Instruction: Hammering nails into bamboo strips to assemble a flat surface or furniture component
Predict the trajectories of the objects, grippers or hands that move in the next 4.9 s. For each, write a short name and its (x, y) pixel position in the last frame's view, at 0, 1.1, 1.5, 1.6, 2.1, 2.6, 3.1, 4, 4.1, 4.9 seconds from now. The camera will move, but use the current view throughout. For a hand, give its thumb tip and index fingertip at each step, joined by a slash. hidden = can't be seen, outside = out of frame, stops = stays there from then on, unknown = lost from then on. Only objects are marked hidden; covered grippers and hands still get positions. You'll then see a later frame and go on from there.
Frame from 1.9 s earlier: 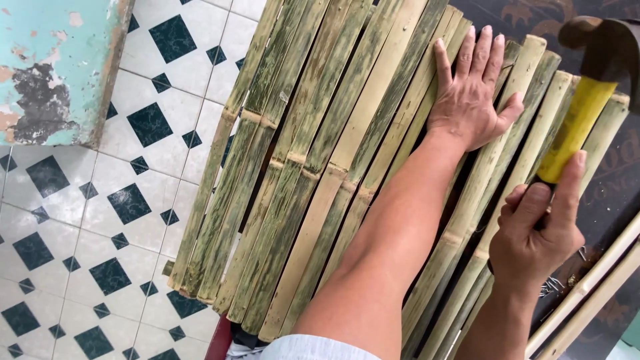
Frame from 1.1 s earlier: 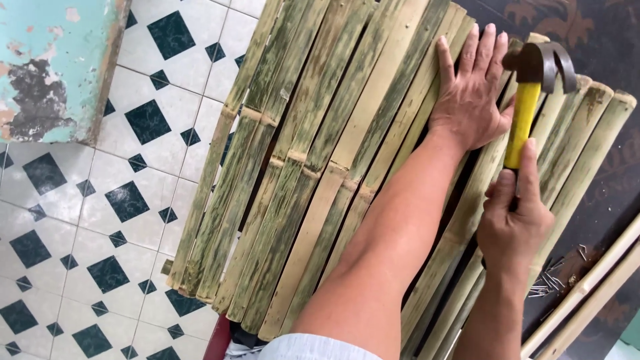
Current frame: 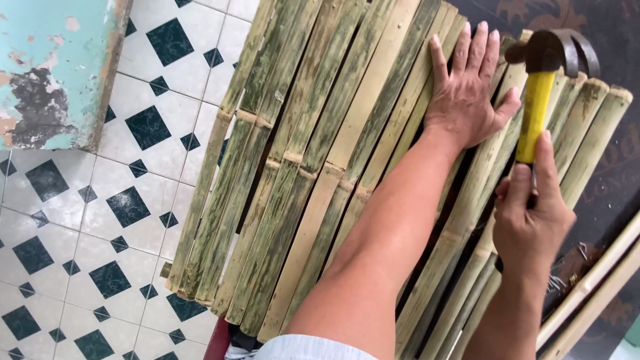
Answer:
claw hammer with yellow handle: (535, 112) (535, 115) (611, 129) (591, 120) (578, 121) (580, 130) (555, 124) (557, 122) (536, 118) (569, 124)
right hand: (523, 170)/(550, 138) (523, 173)/(553, 142) (569, 184)/(614, 158) (550, 176)/(589, 148) (546, 179)/(586, 150) (551, 185)/(589, 154) (537, 182)/(572, 150) (527, 178)/(561, 148) (520, 176)/(550, 144) (542, 183)/(579, 152)

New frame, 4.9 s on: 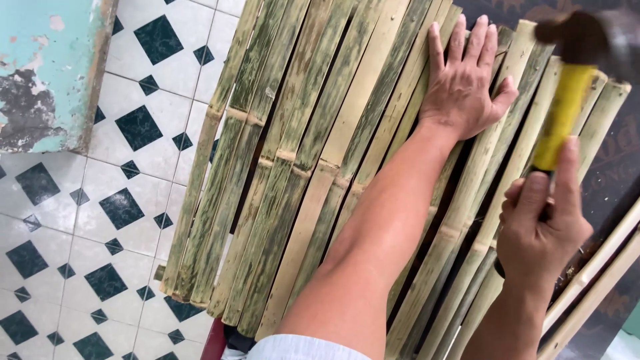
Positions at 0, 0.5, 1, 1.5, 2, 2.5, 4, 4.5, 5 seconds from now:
claw hammer with yellow handle: (563, 114) (559, 111) (547, 106) (534, 113) (532, 110) (561, 114) (563, 112) (573, 116) (578, 120)
right hand: (537, 175)/(573, 142) (535, 174)/(572, 142) (526, 171)/(560, 135) (519, 170)/(552, 136) (517, 169)/(548, 134) (527, 170)/(563, 137) (531, 174)/(568, 143) (542, 180)/(579, 148) (548, 179)/(589, 148)

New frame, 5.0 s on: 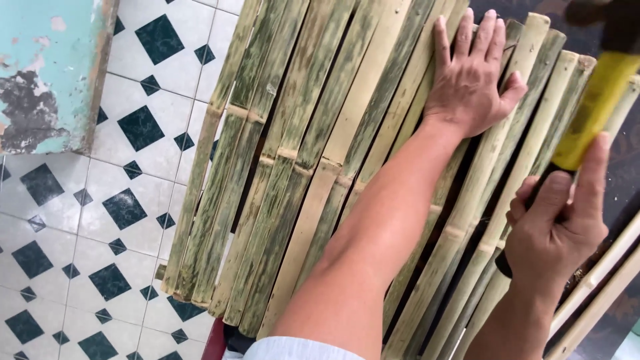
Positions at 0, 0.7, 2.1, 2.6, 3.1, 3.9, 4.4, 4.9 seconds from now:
claw hammer with yellow handle: (595, 108) (609, 105) (552, 102) (537, 103) (542, 98) (586, 103) (576, 100) (546, 102)
right hand: (562, 170)/(607, 138) (567, 170)/(615, 139) (531, 160)/(569, 128) (522, 164)/(554, 128) (527, 160)/(562, 125) (560, 167)/(604, 132) (548, 161)/(588, 128) (530, 158)/(564, 124)

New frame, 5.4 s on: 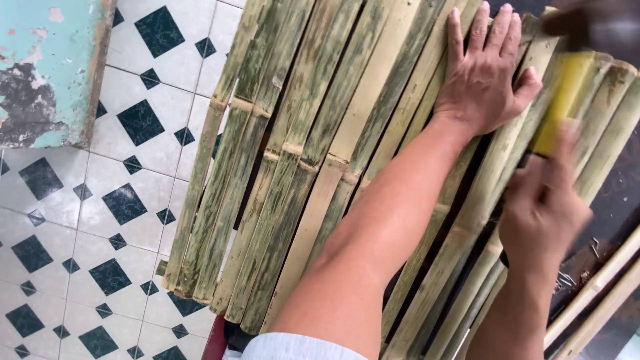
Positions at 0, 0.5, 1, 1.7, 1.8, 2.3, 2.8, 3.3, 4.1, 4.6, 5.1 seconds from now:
claw hammer with yellow handle: (562, 100) (575, 103) (620, 145) (556, 104) (554, 104) (550, 101) (570, 105) (611, 121) (559, 106) (589, 112) (598, 114)
right hand: (543, 161)/(577, 127) (544, 163)/(581, 131) (587, 181)/(635, 151) (539, 166)/(572, 132) (540, 164)/(571, 129) (539, 165)/(570, 129) (540, 165)/(578, 132) (572, 179)/(620, 151) (542, 166)/(575, 132) (554, 171)/(590, 136) (563, 175)/(607, 148)

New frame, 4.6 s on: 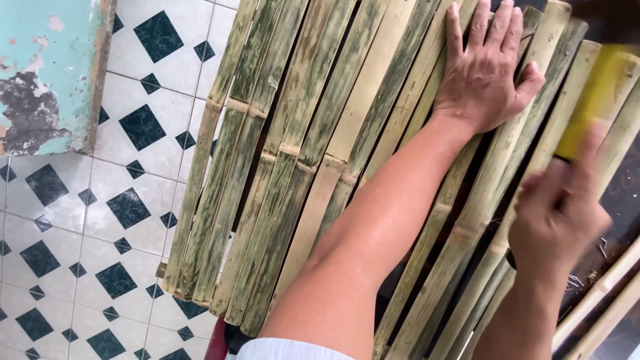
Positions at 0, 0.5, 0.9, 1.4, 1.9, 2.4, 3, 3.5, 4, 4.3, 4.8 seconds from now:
claw hammer with yellow handle: (591, 100) (600, 101) (610, 116) (581, 95) (547, 97) (554, 92) (562, 94) (585, 98) (599, 106) (586, 96) (580, 98)
right hand: (556, 162)/(593, 125) (565, 166)/(610, 136) (582, 171)/(624, 138) (554, 161)/(592, 125) (535, 158)/(563, 121) (534, 154)/(569, 118) (544, 157)/(583, 120) (553, 160)/(589, 126) (570, 168)/(614, 137) (559, 161)/(598, 126) (556, 158)/(596, 126)

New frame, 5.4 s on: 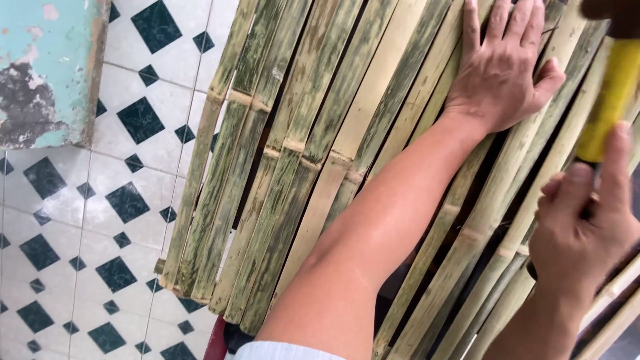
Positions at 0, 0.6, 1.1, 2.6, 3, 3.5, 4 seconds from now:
claw hammer with yellow handle: (611, 97) (585, 101) (576, 97) (591, 101) outside (594, 271) (607, 324)
left hand: (557, 67)/(538, 5) (557, 67)/(539, 6) (558, 67)/(539, 4) (564, 62)/(544, 0) (536, 200)/(515, 118) (533, 202)/(517, 129) (519, 195)/(521, 130)
right hand: (582, 169)/(627, 132) (560, 165)/(596, 130) (557, 162)/(595, 126) (573, 161)/(565, 157) (616, 212)/(593, 203) (572, 316)/(555, 300) outside/(561, 346)

